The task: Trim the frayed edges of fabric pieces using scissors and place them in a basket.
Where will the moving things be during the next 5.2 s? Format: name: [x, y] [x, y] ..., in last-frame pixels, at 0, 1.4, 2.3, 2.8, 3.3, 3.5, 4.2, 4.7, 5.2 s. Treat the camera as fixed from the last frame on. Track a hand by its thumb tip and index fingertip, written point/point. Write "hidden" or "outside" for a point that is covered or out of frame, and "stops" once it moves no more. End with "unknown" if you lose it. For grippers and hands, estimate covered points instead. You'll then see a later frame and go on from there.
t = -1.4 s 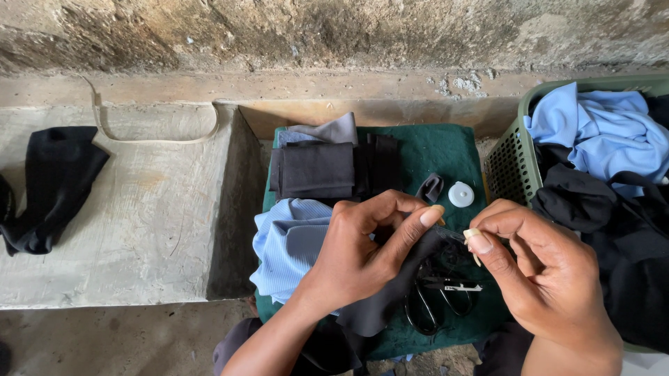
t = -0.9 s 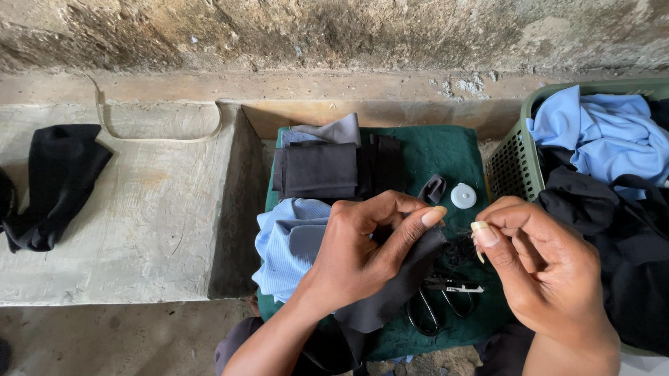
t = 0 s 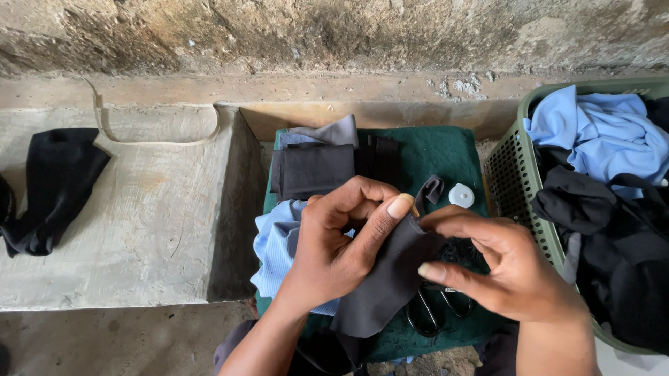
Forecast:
dark gray fabric strip: [387, 280] [410, 268] [401, 235] [407, 239] stops
left hand: [404, 204]/[400, 213] [438, 229]/[446, 219] [439, 249]/[433, 226] [444, 261]/[423, 248] [441, 261]/[415, 250] [443, 262]/[422, 251] [440, 263]/[414, 252] [442, 268]/[426, 251] [446, 262]/[420, 250]
right hand: [427, 271]/[422, 242] [479, 228]/[484, 215] [495, 245]/[483, 242] [490, 262]/[478, 248] [495, 253]/[481, 268] [497, 259]/[481, 252] [498, 260]/[480, 261] [478, 253]/[473, 261] [492, 247]/[478, 202]

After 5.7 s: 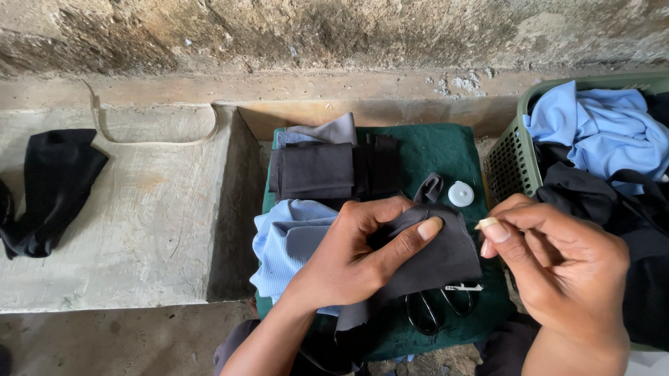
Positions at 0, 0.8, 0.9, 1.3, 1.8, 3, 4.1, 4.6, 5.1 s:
dark gray fabric strip: [423, 266] [420, 263] [417, 265] [405, 263] [393, 257] [406, 233] stops
left hand: [434, 225]/[414, 249] [429, 223]/[433, 223] [432, 224]/[433, 224] [419, 209]/[420, 213] [395, 191]/[399, 197] [442, 269]/[424, 181] [439, 267]/[418, 174] stops
right hand: [488, 221]/[489, 237] [490, 226]/[494, 237] [485, 229]/[488, 240] [481, 233]/[488, 240] [470, 229]/[459, 202] [454, 261]/[456, 270] [478, 277]/[460, 268] [475, 273]/[467, 267] [491, 264]/[473, 244]

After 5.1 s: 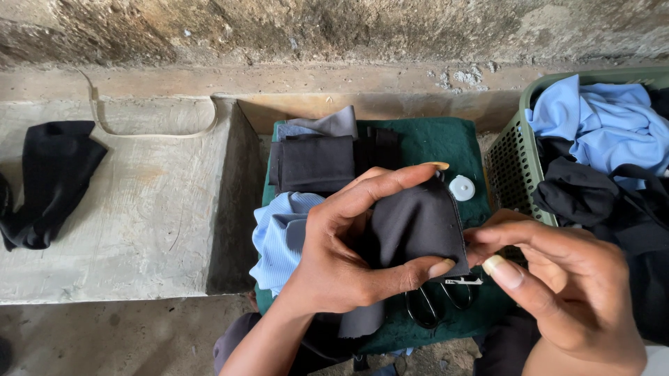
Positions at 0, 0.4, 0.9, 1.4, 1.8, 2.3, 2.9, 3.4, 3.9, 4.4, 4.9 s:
dark gray fabric strip: [408, 232] [409, 232] [418, 241] [421, 245] [422, 246] [406, 230] [398, 242] [389, 371] outside outside outside
small thread snips: [458, 281] [458, 281] [458, 281] [458, 281] [458, 281] [458, 281] [458, 281] [486, 354] outside outside hidden
left hand: [445, 264]/[430, 169] [449, 266]/[431, 168] [454, 274]/[453, 183] [456, 277]/[459, 188] [459, 279]/[463, 189] [441, 259]/[431, 164] [435, 251]/[431, 187] outside/[378, 282] outside/[355, 326] outside/[441, 348] [509, 344]/[494, 356]
right hand: [496, 262]/[478, 241] [493, 244]/[489, 256] [482, 248]/[473, 230] [514, 219]/[512, 234] [536, 208]/[530, 227] [525, 181]/[530, 165] [469, 264]/[465, 252] [463, 287]/[464, 268] [502, 290]/[506, 294] [510, 330]/[506, 315] [508, 353]/[504, 337]

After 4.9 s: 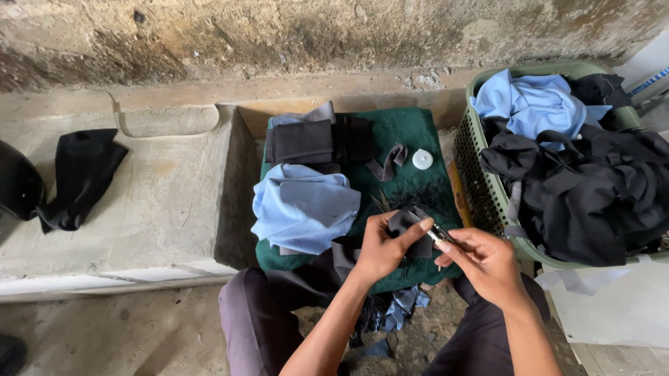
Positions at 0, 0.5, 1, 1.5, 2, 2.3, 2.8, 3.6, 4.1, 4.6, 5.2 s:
dark gray fabric strip: [350, 261] [385, 201] [379, 182] [372, 161] [353, 146] [373, 154] [377, 184] [371, 175] [362, 181] [365, 194] [368, 202]
small thread snips: [437, 233] [464, 210] [431, 185] [403, 160] [413, 150] [456, 132] [424, 141] [425, 120] [420, 130] [425, 138] [431, 148]
left hand: [432, 222]/[424, 233] [400, 177]/[412, 184] [409, 183]/[410, 179] [405, 165]/[404, 167] [370, 123]/[375, 133] [402, 147]/[402, 145] [385, 135]/[402, 141] [362, 122]/[384, 109] [381, 137]/[361, 159] [388, 162]/[393, 125] [367, 114]/[383, 128]
right hand: [443, 245]/[440, 236] [452, 237]/[445, 222] [450, 194]/[414, 201] [425, 179]/[400, 191] [433, 173]/[419, 206] [450, 163]/[464, 183] [400, 172]/[397, 171] [407, 163]/[405, 167] [404, 169]/[413, 182] [408, 178]/[421, 190] [410, 183]/[425, 189]

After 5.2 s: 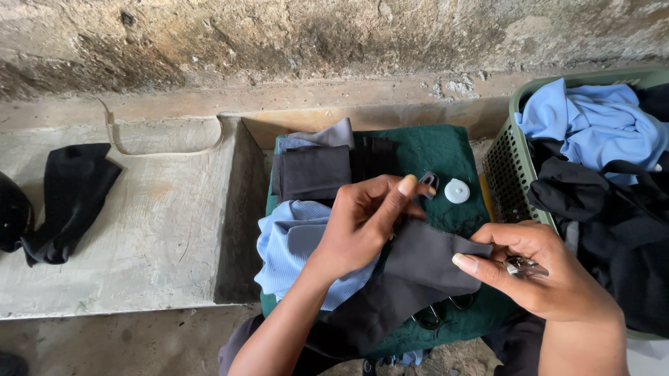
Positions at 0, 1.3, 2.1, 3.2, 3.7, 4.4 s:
dark gray fabric strip: [402, 280] [410, 276] [408, 259] [394, 255] [372, 277] [367, 307]
small thread snips: [525, 267] [543, 257] [538, 246] [546, 207] [471, 252] [440, 295]
left hand: [412, 184]/[431, 196] [435, 212]/[445, 192] [431, 203]/[430, 214] [436, 200]/[402, 218] [383, 233]/[376, 257] [375, 298]/[323, 275]
right hand: [461, 261]/[481, 269] [480, 252]/[493, 263] [473, 231]/[482, 250] [499, 177]/[463, 201] [457, 259]/[465, 264] [474, 301]/[484, 292]

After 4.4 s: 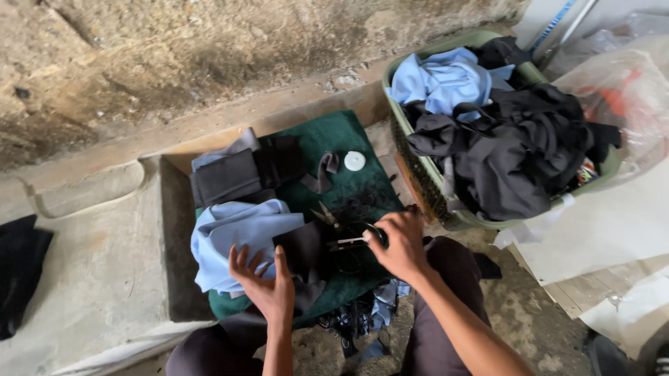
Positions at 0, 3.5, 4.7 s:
large black fabric piece: [517, 151] [414, 368] [371, 346]
left hand: [278, 250]/[235, 246] [274, 306]/[270, 296] outside

